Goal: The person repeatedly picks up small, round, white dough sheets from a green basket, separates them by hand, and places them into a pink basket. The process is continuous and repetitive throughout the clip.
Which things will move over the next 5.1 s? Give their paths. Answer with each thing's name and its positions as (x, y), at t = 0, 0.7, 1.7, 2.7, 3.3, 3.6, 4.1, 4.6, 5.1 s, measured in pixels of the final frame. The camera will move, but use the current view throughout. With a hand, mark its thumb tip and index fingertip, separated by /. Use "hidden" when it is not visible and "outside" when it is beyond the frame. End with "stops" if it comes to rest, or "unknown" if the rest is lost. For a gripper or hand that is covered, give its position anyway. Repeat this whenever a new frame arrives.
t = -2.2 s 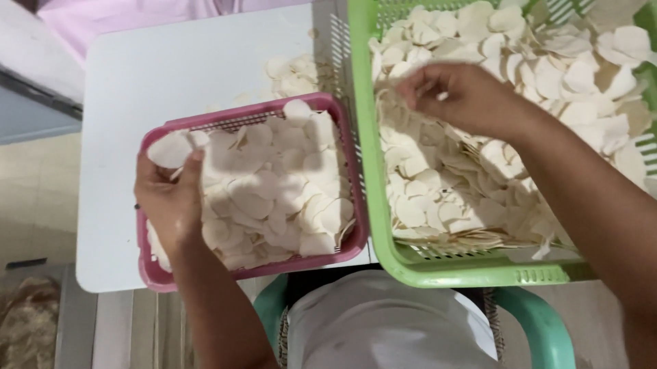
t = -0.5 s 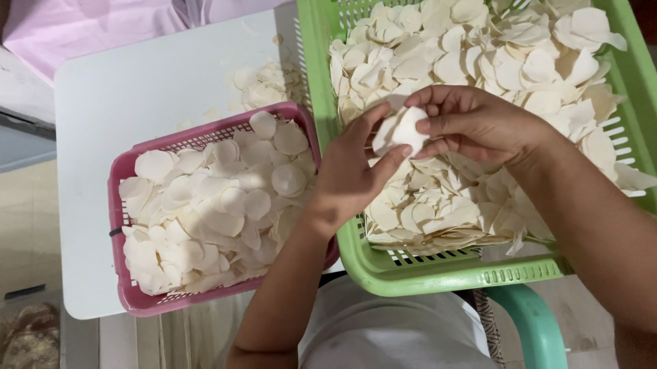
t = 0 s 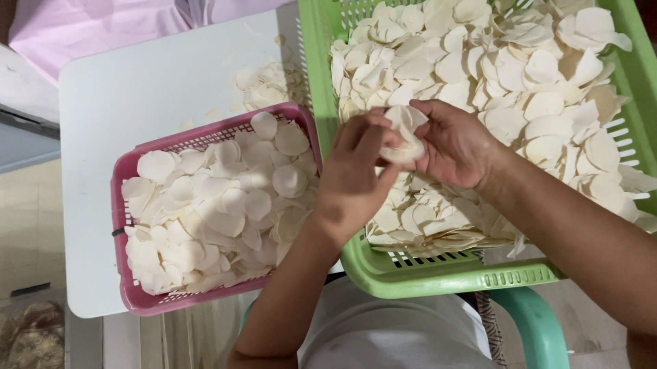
small bunch of white dough sheets: (403, 133) (403, 131) (339, 149) (245, 177) (247, 182) (247, 183) (260, 182) (239, 172) hidden
left hand: (402, 156)/(396, 139) (400, 160)/(387, 125) (302, 154)/(276, 126) (220, 206)/(212, 193) (205, 201)/(193, 200) (197, 198)/(184, 199) (203, 199)/(179, 181) (230, 184)/(225, 174) (210, 157)/(208, 147)
right hand: (418, 104)/(396, 121) (434, 77)/(376, 98) (343, 162)/(326, 134) (253, 173)/(242, 163) (252, 175)/(241, 174) (267, 195)/(244, 173) (270, 191)/(261, 176) (256, 176)/(237, 159) (331, 124)/(305, 105)

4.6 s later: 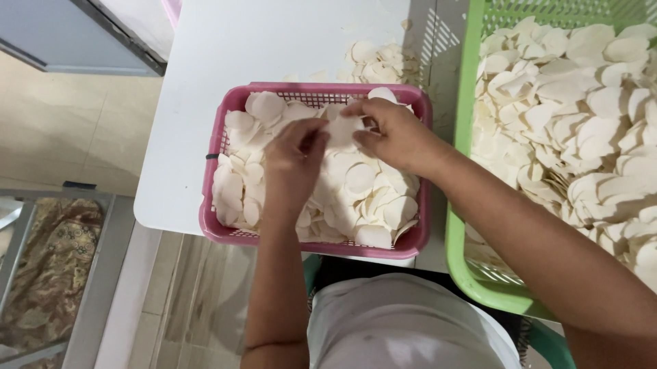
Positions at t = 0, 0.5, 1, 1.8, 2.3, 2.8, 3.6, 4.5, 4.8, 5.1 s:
small bunch of white dough sheets: hidden hidden hidden (541, 178) (550, 158) (545, 155) (492, 147) (392, 136) stops
left hand: (329, 137)/(330, 125) (311, 107)/(313, 97) (472, 130)/(489, 117) (535, 158)/(546, 135) (529, 158)/(536, 115) (525, 156)/(521, 100) (461, 153)/(459, 137) (353, 134)/(343, 126) (379, 138)/(370, 126) (357, 128)/(361, 121)
right hand: (356, 137)/(343, 116) (459, 107)/(441, 82) (503, 191)/(503, 178) (536, 189)/(533, 182) (554, 172)/(548, 157) (561, 175)/(551, 138) (504, 154)/(493, 133) (398, 133)/(398, 130) (401, 143)/(393, 124) (403, 136)/(399, 124)

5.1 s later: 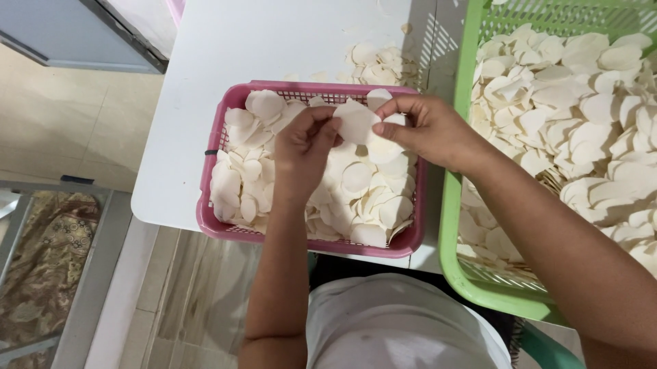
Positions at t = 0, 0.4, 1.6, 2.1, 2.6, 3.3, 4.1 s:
small bunch of white dough sheets: (368, 127) (361, 123) (380, 113) (384, 108) (386, 106) (382, 117) (374, 118)
left hand: (334, 120)/(338, 114) (330, 119)/(335, 121) (379, 135)/(357, 102) (359, 118)/(351, 98) (334, 112)/(330, 99) (367, 117)/(361, 109) (323, 107)/(319, 128)
right hand: (378, 129)/(374, 118) (374, 126)/(374, 117) (383, 116)/(387, 86) (386, 104)/(393, 80) (401, 91)/(400, 75) (389, 102)/(387, 84) (383, 113)/(390, 83)

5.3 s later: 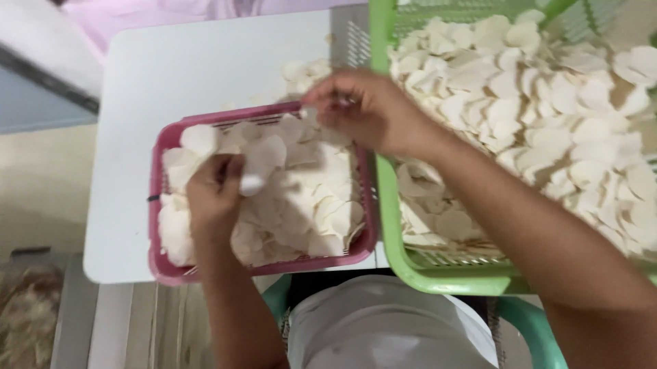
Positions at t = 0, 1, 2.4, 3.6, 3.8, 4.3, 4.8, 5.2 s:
left hand: (239, 158)/(242, 161) (470, 163)/(475, 125) (457, 136)/(447, 110) (441, 133)/(444, 109) (453, 133)/(449, 118) (459, 133)/(441, 121) (431, 132)/(444, 111) (445, 134)/(450, 130)
right hand: (321, 117)/(309, 104) (494, 143)/(474, 103) (465, 125)/(461, 116) (482, 118)/(474, 117) (481, 124)/(478, 123) (490, 123)/(479, 113) (488, 121)/(480, 105) (460, 148)/(462, 116)

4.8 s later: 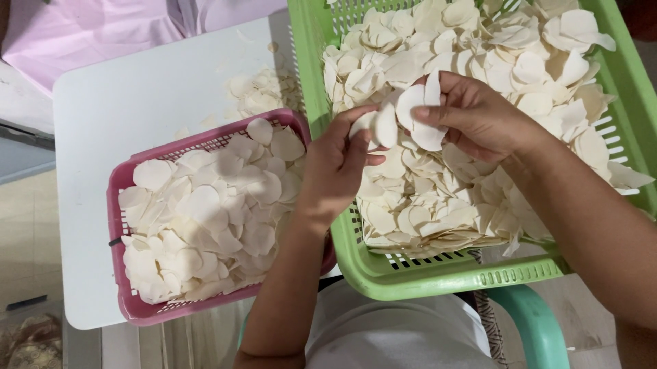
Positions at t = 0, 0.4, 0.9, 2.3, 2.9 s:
small bunch of white dough sheets: (406, 119) (404, 128) (392, 123) hidden hidden
left hand: (357, 136)/(368, 112) (370, 136)/(375, 130) (351, 129)/(364, 114) (178, 209)/(193, 187) (369, 136)/(379, 125)
right hand: (418, 113)/(410, 96) (395, 144)/(395, 110) (402, 127)/(396, 99) (343, 117)/(320, 101) (406, 120)/(402, 106)

